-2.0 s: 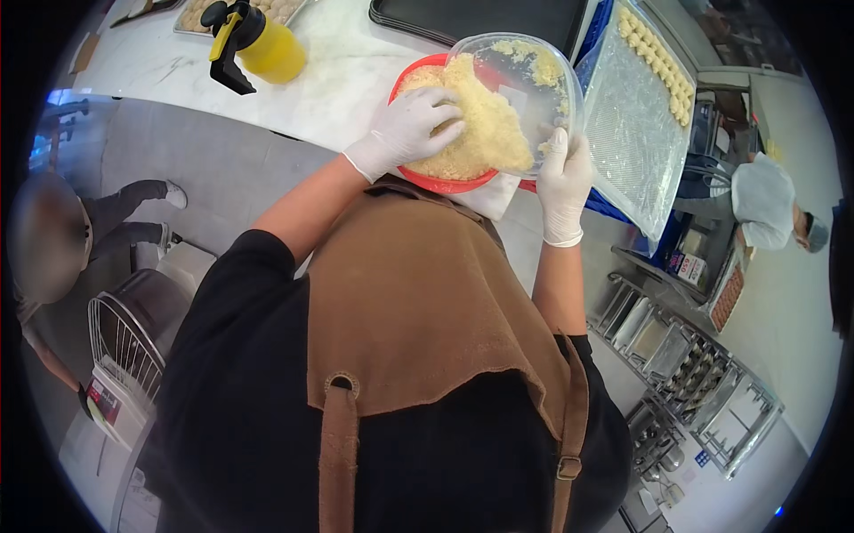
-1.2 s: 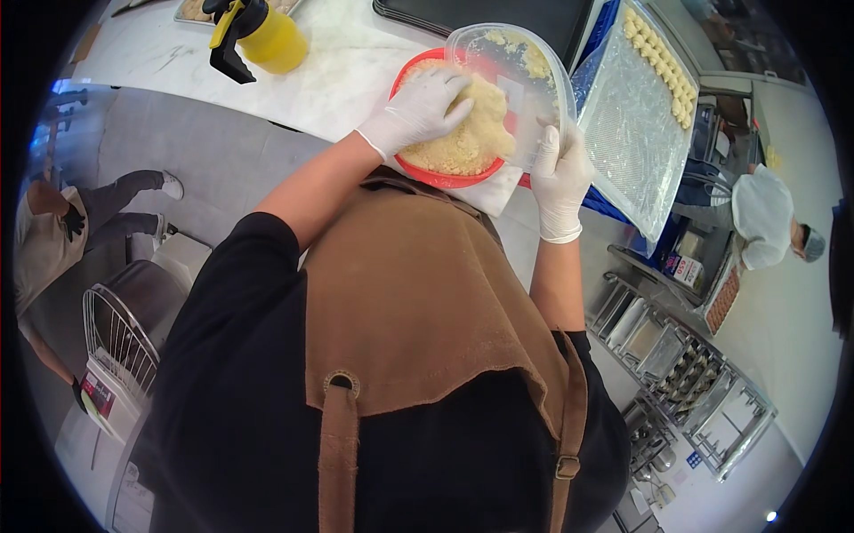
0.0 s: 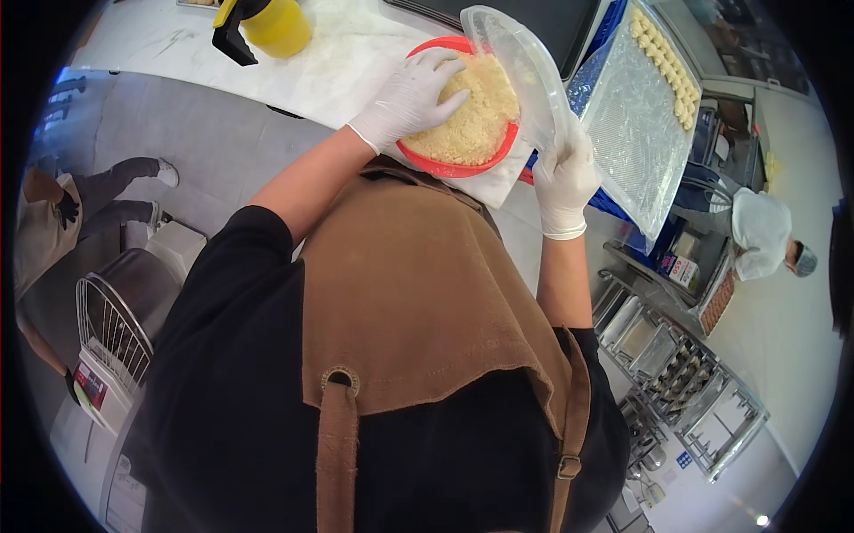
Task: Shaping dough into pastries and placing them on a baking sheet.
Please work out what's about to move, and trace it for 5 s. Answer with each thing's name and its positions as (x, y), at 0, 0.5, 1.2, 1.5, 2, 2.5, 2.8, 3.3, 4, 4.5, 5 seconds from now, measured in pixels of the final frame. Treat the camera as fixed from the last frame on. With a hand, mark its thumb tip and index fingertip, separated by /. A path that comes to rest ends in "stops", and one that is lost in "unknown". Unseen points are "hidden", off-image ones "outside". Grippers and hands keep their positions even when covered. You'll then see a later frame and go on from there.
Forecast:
clear plastic lid: (523, 77) (516, 81) (526, 83) (524, 85) (547, 87) (581, 74) (449, 11) (357, 58) stops
red bowl of grated cheese: (456, 108) (456, 108) (456, 108) (456, 108) (456, 108) (456, 108) (456, 108) (456, 108) (454, 107) (474, 113) (468, 104)
left hand: (459, 90)/(460, 66) (454, 96)/(457, 75) (453, 87)/(460, 65) (454, 89)/(460, 69) (468, 101)/(472, 73) (468, 130)/(476, 112) (485, 134)/(500, 100) (485, 150)/(497, 107) (474, 143)/(492, 102) (496, 147)/(514, 117) (483, 123)/(511, 97)
right hand: (550, 142)/(566, 110) (550, 145)/(560, 113) (563, 149)/(572, 116) (565, 152)/(573, 120) (580, 148)/(592, 124) (620, 130)/(609, 119) (511, 16)/(504, 18) (386, 17)/(399, 28) (522, 137)/(521, 136) (519, 155)/(514, 158) (519, 144)/(517, 143)

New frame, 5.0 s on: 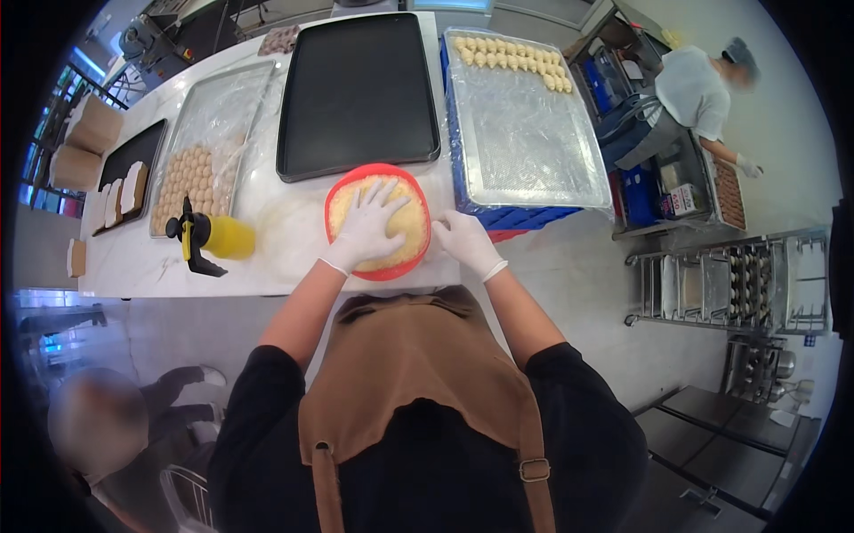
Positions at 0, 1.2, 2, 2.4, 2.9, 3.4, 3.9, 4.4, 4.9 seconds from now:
small raw croissant: hidden (552, 81) (555, 74) (409, 176) (391, 171) (379, 205) (380, 210) (382, 197) (371, 210)
left hand: (402, 225)/(406, 193) (381, 228)/(366, 195) (390, 214)/(371, 190) (392, 229)/(377, 198) (386, 219)/(376, 197) (343, 216)/(342, 199) (347, 225)/(342, 204) (369, 220)/(354, 189) (377, 225)/(364, 212)
right hand: (438, 221)/(440, 221) (543, 84)/(554, 81) (537, 84)/(537, 79) (413, 164)/(397, 164) (394, 167)/(388, 161) (381, 232)/(367, 209) (387, 220)/(374, 204) (385, 182)/(380, 194) (385, 189)/(384, 199)

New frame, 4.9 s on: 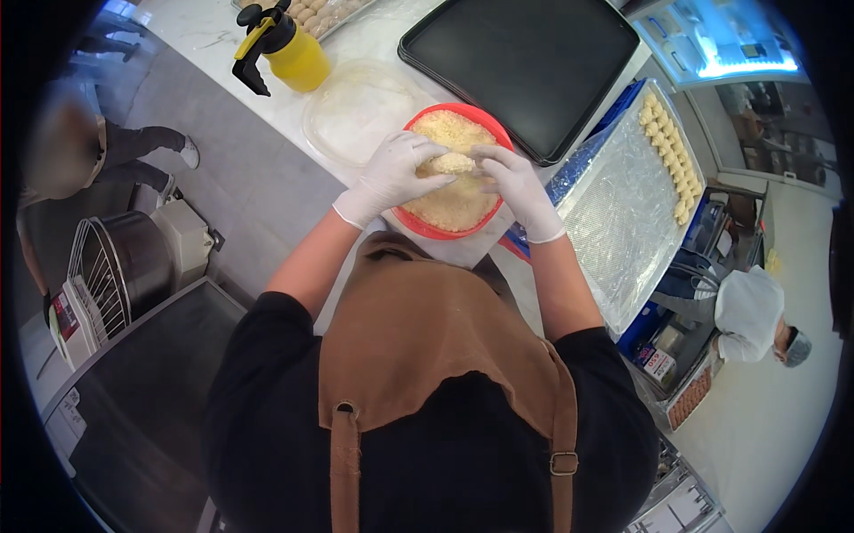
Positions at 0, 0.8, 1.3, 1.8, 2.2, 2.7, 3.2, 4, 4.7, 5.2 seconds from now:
small raw croissant: (452, 163) (463, 69) (444, 45) stops
small raw croissant: hidden hidden (684, 212) (684, 212) (684, 196) (684, 203) (676, 224) (546, 184) (466, 174) (471, 164)
left hand: (445, 178)/(444, 155) (444, 172)/(436, 133) (450, 195)/(445, 156) (430, 183)/(442, 149) (431, 198)/(443, 154) (445, 208)/(451, 157) (463, 179)/(469, 154) (469, 191)/(483, 171) (436, 132)/(449, 124) (453, 154)/(465, 127)
right hand: (483, 157)/(471, 160) (484, 65)/(475, 65) (464, 56)/(471, 59) (658, 177)/(663, 184) (673, 202)/(682, 208) (677, 207)/(681, 205) (677, 221)/(683, 224) (558, 175)/(539, 156) (449, 182)/(463, 151) (482, 159)/(482, 149)

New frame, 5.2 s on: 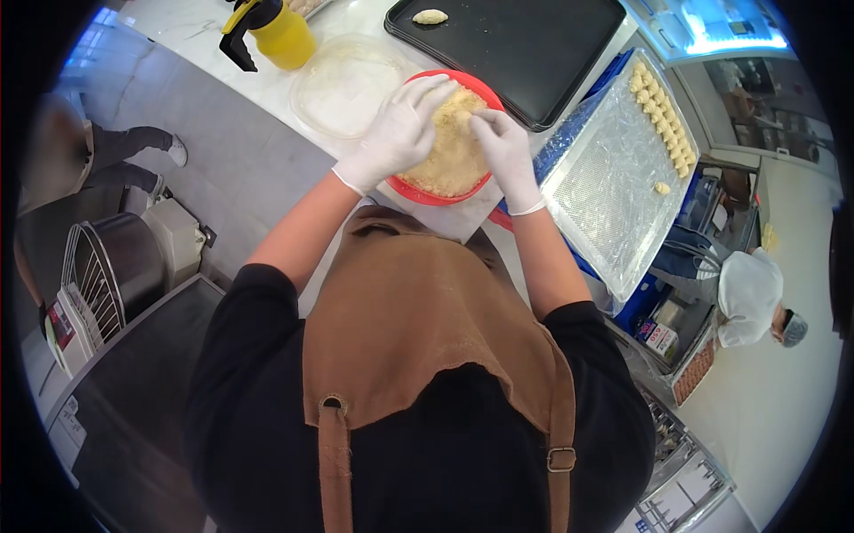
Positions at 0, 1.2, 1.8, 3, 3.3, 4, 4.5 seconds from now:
small raw croissant: (463, 125) (435, 133) (474, 52) (468, 40) stops
small raw croissant: (662, 188) (662, 188) (662, 188) (670, 194) (590, 140) (451, 135) (437, 140)
left hand: (444, 117)/(455, 89) (434, 147)/(427, 130) (445, 158)/(439, 118) (430, 159)/(432, 124) (421, 128)/(427, 104) (403, 119)/(410, 102) (399, 121)/(408, 102)
right hand: (474, 123)/(473, 115) (441, 149)/(456, 111) (483, 47)/(477, 49) (666, 193)/(670, 193) (606, 145)/(596, 136) (420, 171)/(430, 124) (429, 163)/(428, 133)

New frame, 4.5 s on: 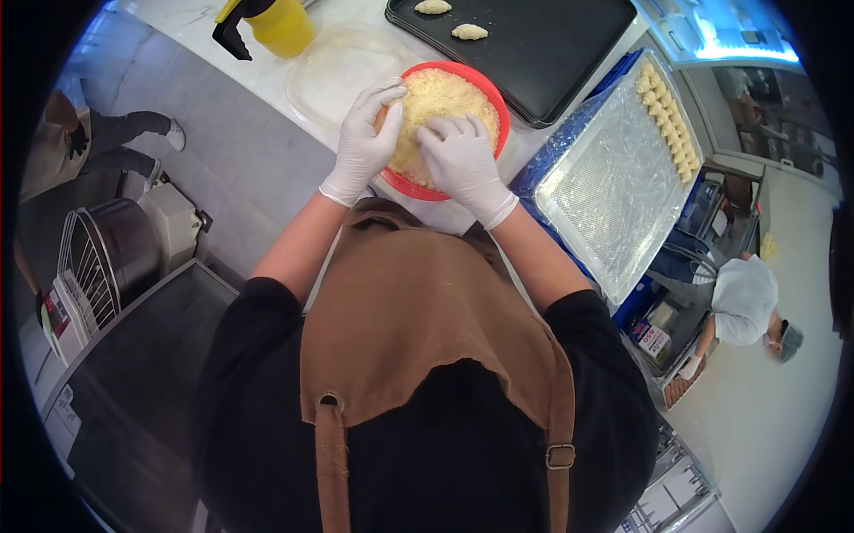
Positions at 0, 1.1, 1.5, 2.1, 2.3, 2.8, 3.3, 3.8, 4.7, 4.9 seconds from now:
small raw croissant: (435, 133) (454, 125) (441, 129) (504, 53) stops
small raw croissant: (644, 86) (644, 86) (644, 86) (644, 86) (644, 86) (644, 86) (636, 80) (646, 94) (450, 132) (446, 120)
left hand: (396, 113)/(406, 94) (433, 140)/(449, 95) (435, 154)/(439, 116) (441, 158)/(445, 120) (435, 158)/(441, 122) (405, 143)/(412, 109) (403, 144)/(405, 110) (458, 157)/(474, 118) (405, 100)/(417, 84) (406, 98)/(417, 83)
right hand: (425, 157)/(426, 126) (468, 118)/(454, 125) (459, 117)/(448, 121) (510, 50)/(506, 57) (520, 56)/(527, 60) (679, 154)/(680, 158) (625, 67)/(636, 78) (647, 87)/(646, 89) (436, 156)/(448, 121) (425, 139)/(435, 103)

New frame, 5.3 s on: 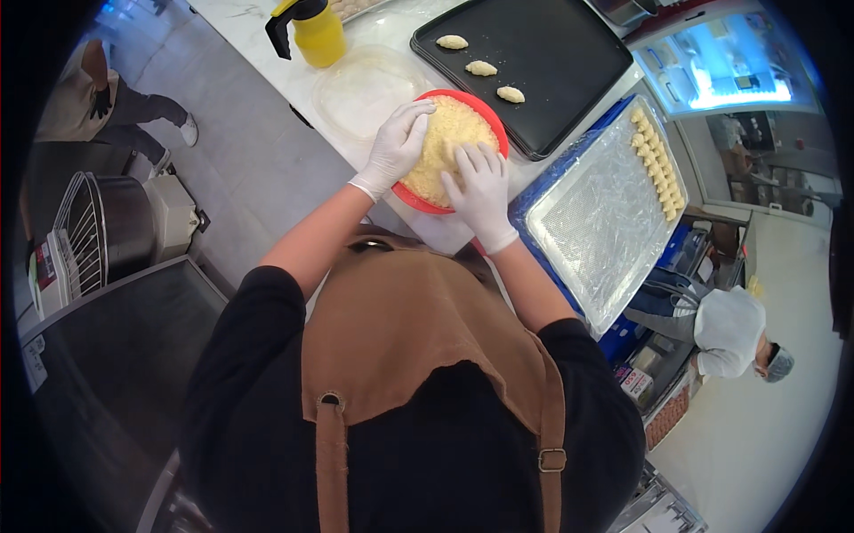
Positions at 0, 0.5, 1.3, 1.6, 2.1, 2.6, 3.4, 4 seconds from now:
small raw croissant: (462, 155) (470, 139) (440, 145) (449, 150) (537, 120) stops
left hand: (423, 123)/(433, 108) (448, 155)/(457, 114) (442, 161)/(433, 142) (452, 167)/(448, 135) (445, 180)/(448, 145) (439, 178)/(444, 146) (425, 173)/(437, 144) (454, 188)/(468, 147)
right hand: (445, 175)/(457, 152) (481, 132)/(469, 140) (450, 156)/(468, 129) (466, 145)/(458, 139) (544, 118)/(542, 119) (539, 124)/(538, 109) (631, 135)/(644, 140) (636, 134)/(631, 128)

